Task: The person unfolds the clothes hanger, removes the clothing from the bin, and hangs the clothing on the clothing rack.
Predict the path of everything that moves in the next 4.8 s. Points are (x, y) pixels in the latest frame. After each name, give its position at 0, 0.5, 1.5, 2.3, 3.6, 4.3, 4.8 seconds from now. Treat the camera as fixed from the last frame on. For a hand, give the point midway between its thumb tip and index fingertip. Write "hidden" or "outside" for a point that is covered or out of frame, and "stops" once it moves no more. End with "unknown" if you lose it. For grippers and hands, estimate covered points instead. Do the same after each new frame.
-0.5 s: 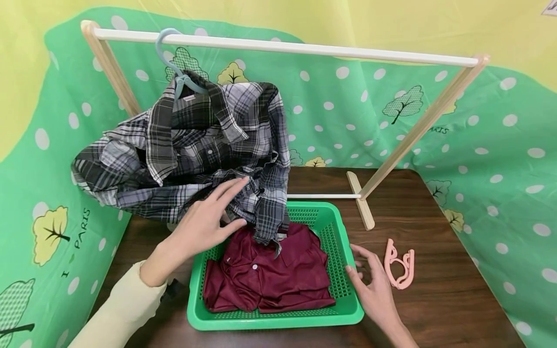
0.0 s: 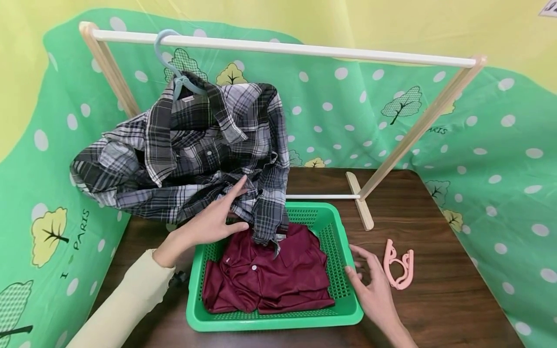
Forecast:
left hand: (255, 201) (246, 186) (267, 207) (237, 198) (216, 265) stops
right hand: (358, 258) (365, 262) (365, 262) (365, 262) (365, 262) (427, 261) (434, 263)

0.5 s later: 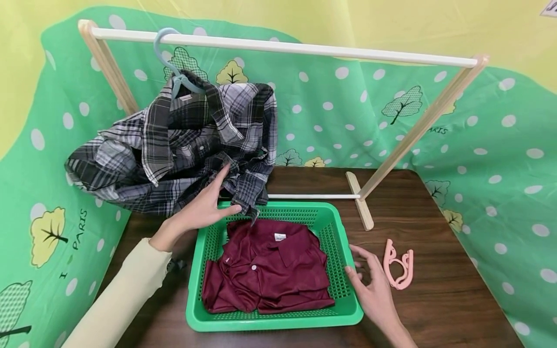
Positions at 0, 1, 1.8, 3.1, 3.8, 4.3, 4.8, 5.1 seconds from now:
left hand: (242, 185) (263, 205) (233, 197) (213, 263) stops
right hand: (357, 258) (357, 258) (357, 258) (358, 258) (415, 256) (421, 258) stops

